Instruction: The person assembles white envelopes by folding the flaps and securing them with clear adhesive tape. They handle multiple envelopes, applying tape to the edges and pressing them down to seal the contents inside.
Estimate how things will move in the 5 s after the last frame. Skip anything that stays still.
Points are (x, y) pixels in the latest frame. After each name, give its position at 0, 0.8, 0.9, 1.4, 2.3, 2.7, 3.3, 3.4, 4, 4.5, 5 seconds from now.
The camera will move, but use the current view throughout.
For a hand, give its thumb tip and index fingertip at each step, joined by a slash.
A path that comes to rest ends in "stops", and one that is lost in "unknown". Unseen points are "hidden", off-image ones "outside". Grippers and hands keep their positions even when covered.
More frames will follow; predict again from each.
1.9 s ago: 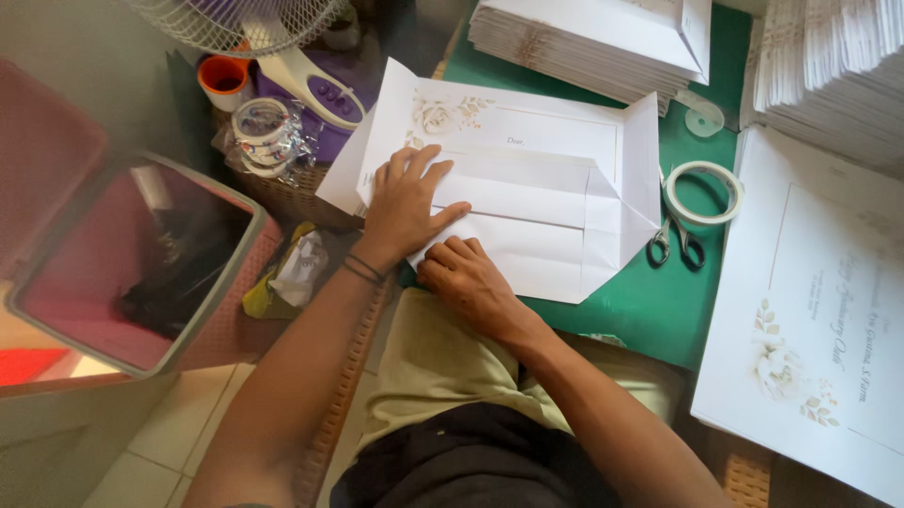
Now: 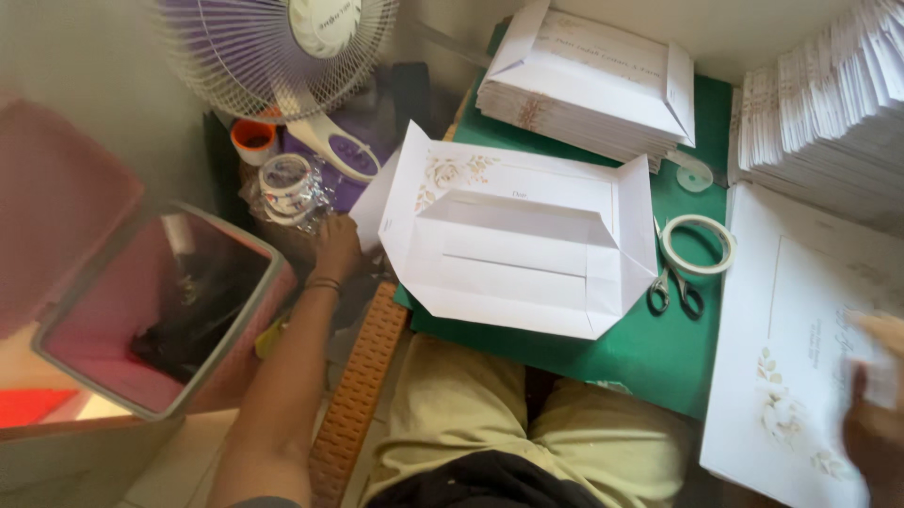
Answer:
white floral paper envelope: (517, 236) (522, 233) (521, 234) (524, 236) (522, 232) (522, 232) (529, 222) stops
white rectangular card strip: (373, 205) (372, 203) (372, 202) (375, 204) (378, 204) (370, 205) (398, 185) (399, 187) (397, 189) (392, 189) (366, 157)
left hand: (378, 239)/(350, 217) (379, 259)/(360, 238) (371, 255)/(359, 242) (371, 245)/(360, 228) (377, 264)/(374, 270) (351, 248)/(317, 243) (396, 230)/(382, 210) (401, 237)/(384, 211) (393, 239)/(380, 210) (377, 243)/(362, 223) (336, 180)/(290, 137)
right hand: (779, 346)/(799, 311) (572, 310)/(568, 280) (571, 312)/(568, 280) (572, 312)/(569, 281) (577, 312)/(573, 282) (576, 311)/(573, 283) (589, 303)/(584, 284) (587, 304)/(584, 284) (581, 306)/(579, 283) (581, 305)/(578, 282) (629, 285)/(597, 261)

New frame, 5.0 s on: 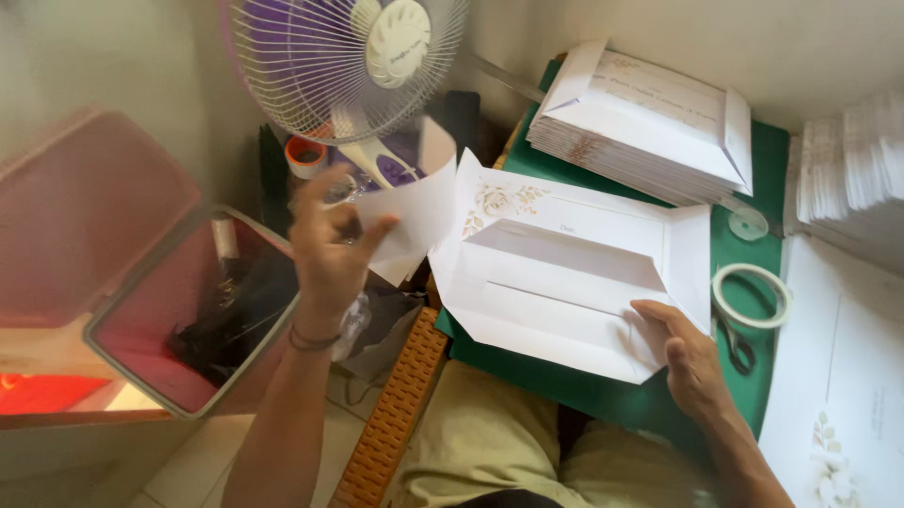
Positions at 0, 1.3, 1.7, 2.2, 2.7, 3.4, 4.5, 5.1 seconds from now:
white floral paper envelope: (568, 267) (576, 275) (564, 274) (573, 269) (578, 273) (568, 285) (574, 260) (586, 298)
white rectangular card strip: (420, 198) (568, 300) (561, 303) (568, 304) (574, 301) (562, 309) hidden hidden
left hand: (391, 221)/(352, 179) (474, 298)/(475, 268) (564, 349)/(557, 302) (592, 352)/(570, 308) (506, 265)/(497, 241) (504, 353)/(495, 286) (541, 311)/(511, 237) (512, 302)/(514, 268)
right hand: (679, 342)/(641, 310) (665, 342)/(672, 326) (664, 328)/(668, 320) (692, 336)/(679, 318) (508, 324)/(524, 317) (621, 331)/(630, 297) (597, 290)/(625, 249) (594, 327)/(605, 312)

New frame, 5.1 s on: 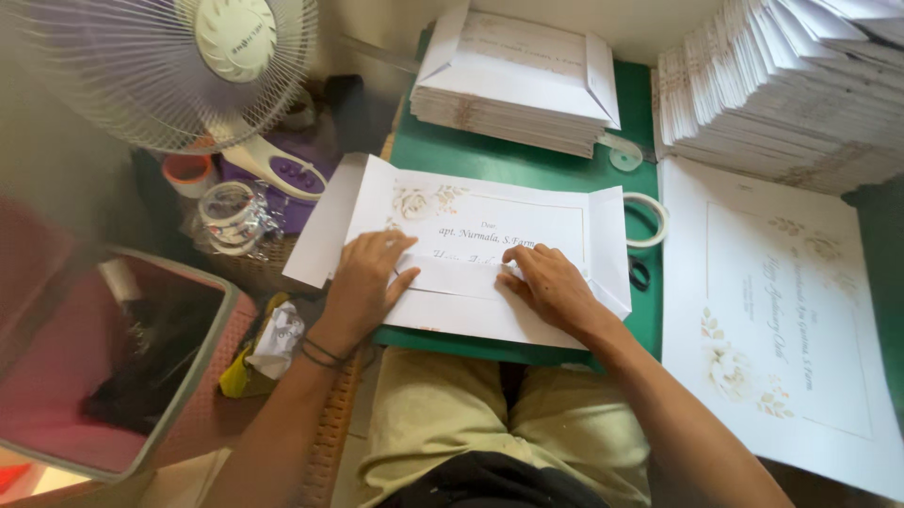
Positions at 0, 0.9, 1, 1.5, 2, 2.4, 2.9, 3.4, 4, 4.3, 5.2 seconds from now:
left hand: (418, 275)/(413, 241) (428, 284)/(400, 262) (425, 296)/(406, 254) (414, 248)/(407, 245) (404, 253)/(399, 246) (406, 251)/(401, 243) (406, 254)/(397, 243) (409, 257)/(397, 243) (413, 256)/(397, 242) (409, 258)/(395, 226) (560, 349)/(542, 280)
right hand: (501, 281)/(509, 265) (479, 296)/(489, 257) (484, 298)/(489, 260) (493, 246)/(492, 237) (420, 232)/(426, 231) (431, 215)/(432, 213) (422, 226)/(426, 224) (427, 226)/(430, 228) (492, 220)/(485, 234) (794, 268)/(785, 272) (811, 353)/(838, 324)

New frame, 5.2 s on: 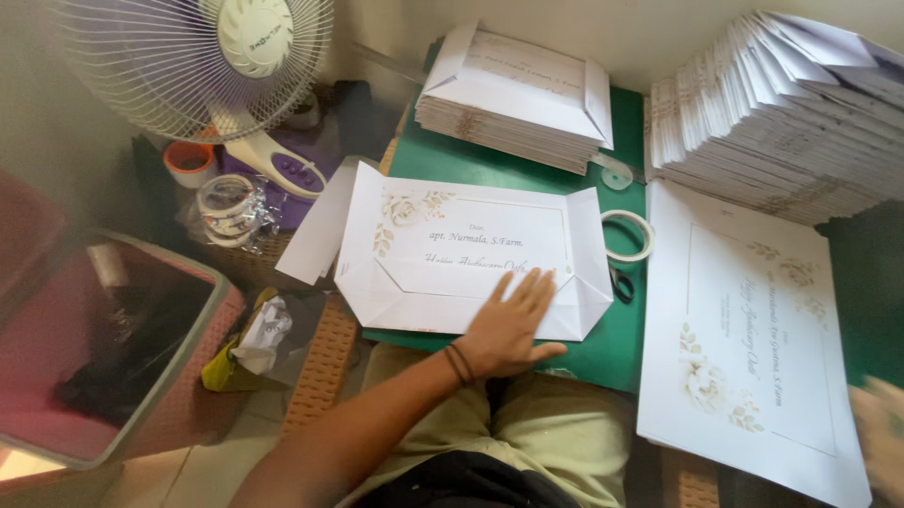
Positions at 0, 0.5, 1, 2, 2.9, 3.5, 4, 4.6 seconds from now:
white floral paper envelope: (476, 260) (480, 262) (766, 269) (863, 287) hidden hidden hidden hidden
white floral paper envelope: (518, 82) (518, 82) (518, 82) (467, 228) (489, 285) (481, 277) (478, 303) (478, 309)
white adhesive tape roll: (623, 236) (623, 236) (623, 236) (623, 236) (623, 236) (623, 236) (621, 243) (592, 346)
left hand: (556, 345)/(542, 277) (458, 314)/(425, 265) (427, 271)/(409, 233) (454, 282)/(445, 237) (401, 341)/(391, 267) (429, 311)/(412, 250) (429, 348)/(421, 300) (423, 295)/(412, 301)
right hand: (798, 361)/(825, 335) (503, 317)/(513, 265) (713, 293)/(746, 283) (473, 360)/(458, 313) (565, 362)/(566, 334) (595, 274)/(595, 267) (670, 256)/(635, 266) (591, 325)/(579, 320)

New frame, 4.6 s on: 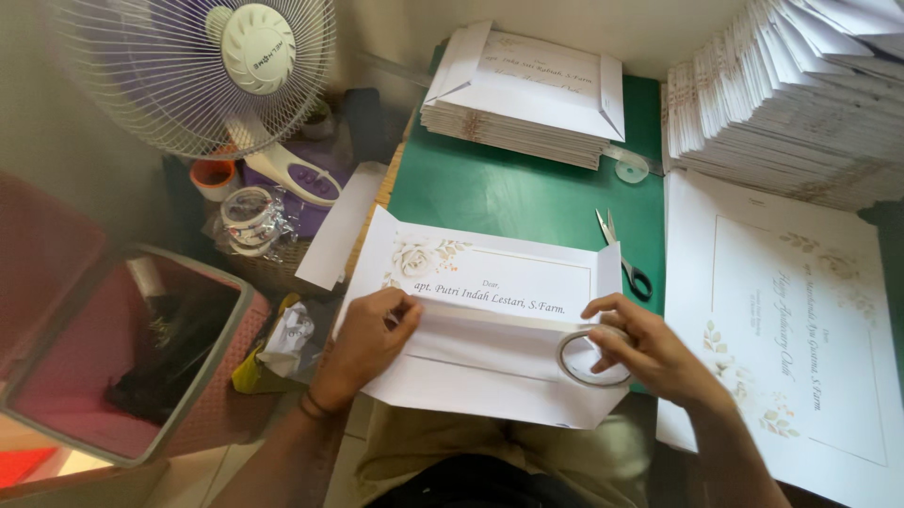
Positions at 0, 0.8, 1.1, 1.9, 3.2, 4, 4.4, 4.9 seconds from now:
white floral paper envelope: (480, 322) (496, 318) (486, 321) (424, 305) (414, 311) (475, 232) stops
white adhesive tape roll: (596, 356) (625, 344) (607, 358) (495, 243) (493, 353) (564, 287) (558, 290) (552, 293)
black-handled scissors: (623, 262) (623, 262) (623, 262) (604, 283) (613, 276) stops
left hand: (424, 311)/(415, 316) (426, 272)/(416, 255) (578, 342)/(589, 309) (482, 242)/(480, 268) (498, 337)/(500, 313) (510, 333)/(503, 290) (491, 311)/(496, 299) (485, 301)/(481, 309)
right hand: (594, 335)/(583, 329) (603, 320)/(593, 312) (602, 335)/(591, 311) (610, 303)/(613, 281) (519, 371)/(524, 345) (571, 290)/(571, 289) (564, 290)/(562, 289) (563, 293)/(557, 289)

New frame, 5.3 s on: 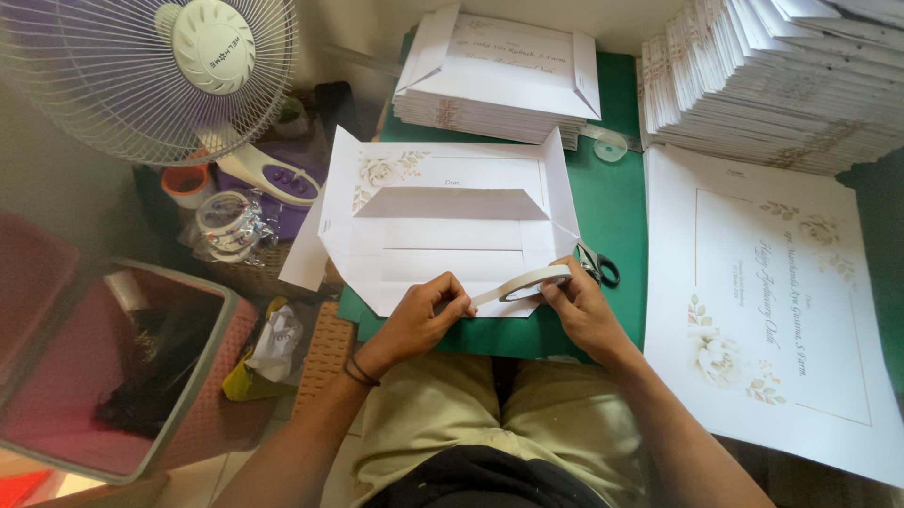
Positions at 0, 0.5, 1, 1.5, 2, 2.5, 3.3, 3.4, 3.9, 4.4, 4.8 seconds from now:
white adhesive tape roll: (534, 284) (534, 285) (533, 287) (534, 290) (532, 297) (531, 309) (534, 301) (534, 301) (534, 305) (534, 312) (535, 314)

